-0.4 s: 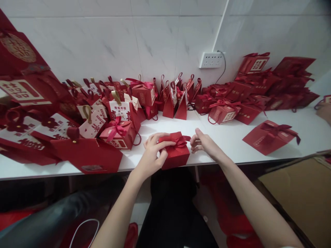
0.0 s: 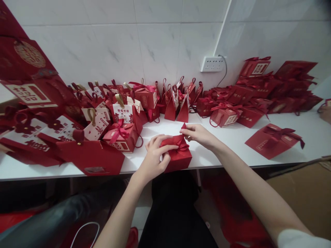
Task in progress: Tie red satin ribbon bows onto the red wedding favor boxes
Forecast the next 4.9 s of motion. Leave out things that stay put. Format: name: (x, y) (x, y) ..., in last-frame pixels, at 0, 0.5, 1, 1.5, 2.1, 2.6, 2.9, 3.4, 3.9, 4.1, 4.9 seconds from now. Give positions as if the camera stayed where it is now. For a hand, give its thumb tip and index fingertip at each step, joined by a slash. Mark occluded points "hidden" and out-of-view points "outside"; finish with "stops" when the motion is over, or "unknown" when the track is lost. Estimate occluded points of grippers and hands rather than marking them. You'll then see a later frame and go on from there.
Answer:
left hand: (165, 152)/(178, 148) (165, 153)/(178, 149) (167, 154)/(177, 149) (167, 155)/(177, 149) (166, 153)/(177, 146) (162, 146)/(159, 147) (166, 148)/(160, 158) (167, 148)/(161, 158) (166, 151)/(160, 159) (165, 150)/(159, 158) (166, 148)/(159, 156)
right hand: (178, 131)/(181, 135) (173, 128)/(170, 125) (161, 142)/(157, 146) (162, 142)/(161, 145) (168, 126)/(169, 125) (181, 149)/(182, 147) (181, 143)/(183, 145) (182, 143)/(186, 142) (186, 142)/(190, 142) (187, 143)/(191, 144) (187, 145)/(187, 145)

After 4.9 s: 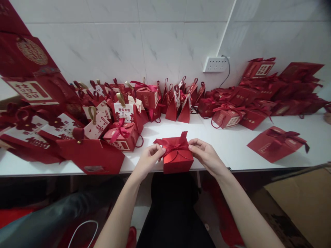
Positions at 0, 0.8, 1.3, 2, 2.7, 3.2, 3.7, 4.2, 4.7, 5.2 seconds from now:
left hand: (166, 148)/(159, 156) (164, 150)/(172, 149) (164, 152)/(178, 146) (165, 151)/(178, 147) (166, 154)/(180, 147) stops
right hand: (188, 146)/(188, 146) (166, 145)/(159, 143) (165, 139)/(163, 140) (179, 131)/(186, 137) (166, 126)/(168, 126) (166, 138)/(168, 137) (167, 138)/(168, 137) (167, 137)/(168, 137) (168, 138)/(169, 137) (171, 130)/(172, 133)

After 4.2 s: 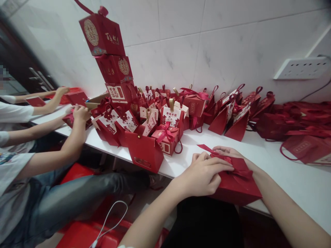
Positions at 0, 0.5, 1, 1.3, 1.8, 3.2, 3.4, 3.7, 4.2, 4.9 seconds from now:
red favor box with satin ribbon bow: (235, 180) (235, 180) (236, 181) (235, 178) (235, 178) (231, 183) (234, 182) (235, 187) (233, 185) (244, 179)
left hand: (218, 175)/(235, 171) (216, 175)/(235, 171) (216, 174)/(235, 170) (215, 170)/(234, 166) (224, 165)/(210, 174) (220, 170)/(208, 175) (220, 172)/(209, 177) (224, 172)/(211, 179) (221, 170)/(212, 181) (227, 163)/(229, 154)
right hand: (214, 150)/(213, 150) (214, 151)/(213, 150) (222, 143)/(219, 147) (268, 155)/(259, 174) (245, 168)/(253, 181) (249, 173)/(238, 171) (247, 174)/(239, 168) unknown

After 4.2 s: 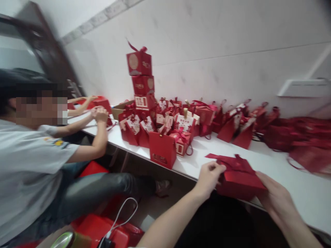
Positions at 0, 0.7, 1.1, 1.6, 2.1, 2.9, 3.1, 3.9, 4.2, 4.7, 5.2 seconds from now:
red favor box with satin ribbon bow: (239, 178) (248, 172) (244, 171) (242, 172) (239, 176) (245, 183) (245, 183) (246, 183) (246, 187) (246, 188) (249, 195)
left hand: (227, 163)/(220, 173) (232, 157)/(235, 151) (229, 163)/(224, 161) (234, 170)/(226, 181) (237, 166)/(228, 154) (247, 179)/(229, 164) (246, 178)/(229, 164) (251, 181)/(233, 166) (230, 169)/(219, 168) (226, 171)/(221, 181) (231, 172)/(224, 179)
right hand: (249, 169)/(249, 171) (272, 184)/(270, 177) (245, 190)/(273, 169) (249, 191)/(264, 163) (256, 197)/(254, 162) (245, 206)/(251, 223) (254, 212)/(264, 235) (291, 187)/(286, 187) (264, 177)/(267, 187) (267, 182)/(268, 193) (261, 237)/(266, 179)

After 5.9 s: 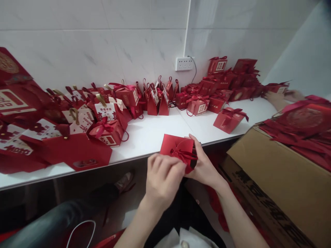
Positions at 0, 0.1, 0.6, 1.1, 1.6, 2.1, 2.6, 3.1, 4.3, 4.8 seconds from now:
red favor box with satin ribbon bow: (177, 154) (183, 154) (215, 168) (243, 185) (241, 188) (239, 192) (243, 194) (246, 194) (291, 179) outside
left hand: (180, 166)/(185, 168) (193, 174)/(200, 175) (229, 203)/(241, 207) (221, 178)/(231, 170) (239, 197)/(243, 176) (214, 165)/(201, 119) (216, 164)/(208, 164) outside (208, 164)/(199, 173) (238, 183)/(230, 191)
right hand: (179, 170)/(190, 135) (183, 173)/(197, 135) (206, 190)/(234, 144) (233, 202)/(271, 160) (235, 208)/(274, 164) (239, 220)/(275, 170) (238, 220)/(277, 169) (242, 221)/(277, 168) (324, 219)/outside unknown

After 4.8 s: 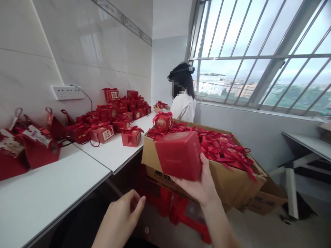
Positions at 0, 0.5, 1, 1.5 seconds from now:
red favor box with satin ribbon bow: (179, 156) (174, 165) (176, 170) (178, 172)
left hand: (141, 196)/(140, 209) (145, 198)/(144, 207) (164, 175)/(167, 174) (163, 180)/(168, 181)
right hand: (200, 154)/(177, 152) (176, 183)/(191, 145) (177, 193)/(192, 148) (183, 190)/(193, 148)

